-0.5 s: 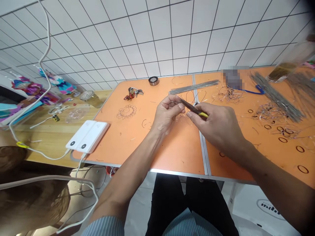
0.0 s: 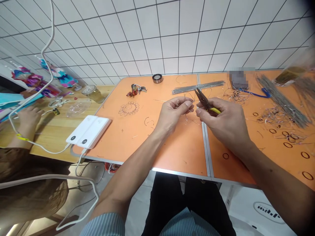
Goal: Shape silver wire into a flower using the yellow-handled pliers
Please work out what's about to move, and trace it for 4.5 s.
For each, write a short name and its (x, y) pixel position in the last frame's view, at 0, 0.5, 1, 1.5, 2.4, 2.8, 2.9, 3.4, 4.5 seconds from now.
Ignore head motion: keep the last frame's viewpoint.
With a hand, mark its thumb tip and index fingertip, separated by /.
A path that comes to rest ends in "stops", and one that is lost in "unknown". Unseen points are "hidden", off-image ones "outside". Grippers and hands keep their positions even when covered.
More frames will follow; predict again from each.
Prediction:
yellow-handled pliers: (208, 106) (206, 106) (204, 108) (219, 106) (210, 103) (208, 103) (207, 104) (202, 109) (203, 102)
silver wire piece bent into loops: (189, 110) (188, 111) (186, 114) (187, 113) (189, 113) (189, 118) (189, 119) (187, 121) (190, 125)
left hand: (196, 99)/(192, 102) (197, 99)/(191, 105) (194, 102)/(184, 108) (190, 100)/(183, 106) (194, 98)/(190, 104) (197, 102)/(190, 109) (197, 103)/(189, 110) (190, 106)/(189, 108) (195, 108)/(193, 110)
right hand: (199, 109)/(195, 108) (197, 111)/(195, 113) (195, 112)/(191, 113) (211, 108)/(207, 117) (200, 110)/(196, 109) (199, 114)/(197, 114) (198, 114)/(197, 115) (200, 113)/(189, 113) (194, 107)/(193, 111)

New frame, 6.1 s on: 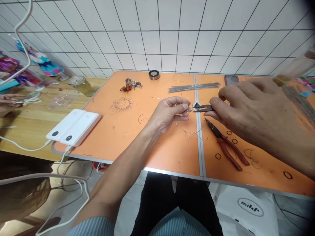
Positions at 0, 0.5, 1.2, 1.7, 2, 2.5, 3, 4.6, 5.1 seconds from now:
yellow-handled pliers: (213, 108) (200, 111) (199, 104) (215, 100) (214, 107) (214, 104) (204, 108) (199, 104) (200, 104)
right hand: (207, 111)/(219, 115) (199, 109)/(193, 110) (197, 106)/(189, 111) (205, 100)/(199, 102) (208, 111)/(216, 115) (207, 106)/(207, 103) (201, 108)/(194, 103) (193, 107)/(190, 108) unknown

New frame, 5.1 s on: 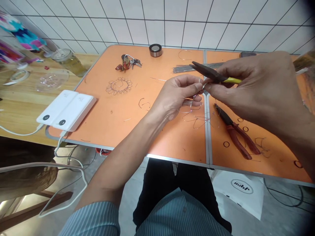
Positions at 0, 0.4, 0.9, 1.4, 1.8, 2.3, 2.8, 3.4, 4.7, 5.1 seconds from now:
yellow-handled pliers: (219, 82) (221, 82) (225, 81) (245, 85) (240, 86) (236, 87) (233, 89) (230, 90) (232, 90) (247, 86)
left hand: (208, 84)/(201, 85) (208, 82)/(201, 83) (205, 80)/(199, 82) (212, 76)/(200, 79) (216, 79)/(201, 81) (218, 81)/(202, 83) (221, 82)/(203, 84) (219, 82)/(203, 85) (219, 83)/(203, 85) (217, 80)/(202, 83)

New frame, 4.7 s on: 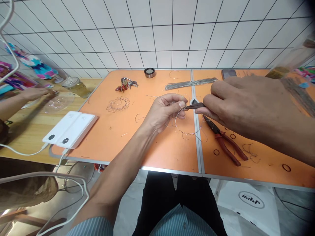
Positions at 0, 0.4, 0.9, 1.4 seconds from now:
yellow-handled pliers: (205, 106) (215, 103) (198, 105) (199, 103)
silver wire piece bent into loops: (183, 121) (183, 119) (181, 112) (180, 107)
left hand: (192, 102)/(184, 102) (191, 100)/(183, 100) (190, 94)/(183, 97) (187, 92)/(181, 94)
right hand: (200, 108)/(222, 112) (209, 106)/(226, 112) (183, 107)/(191, 110) (188, 105)/(185, 106)

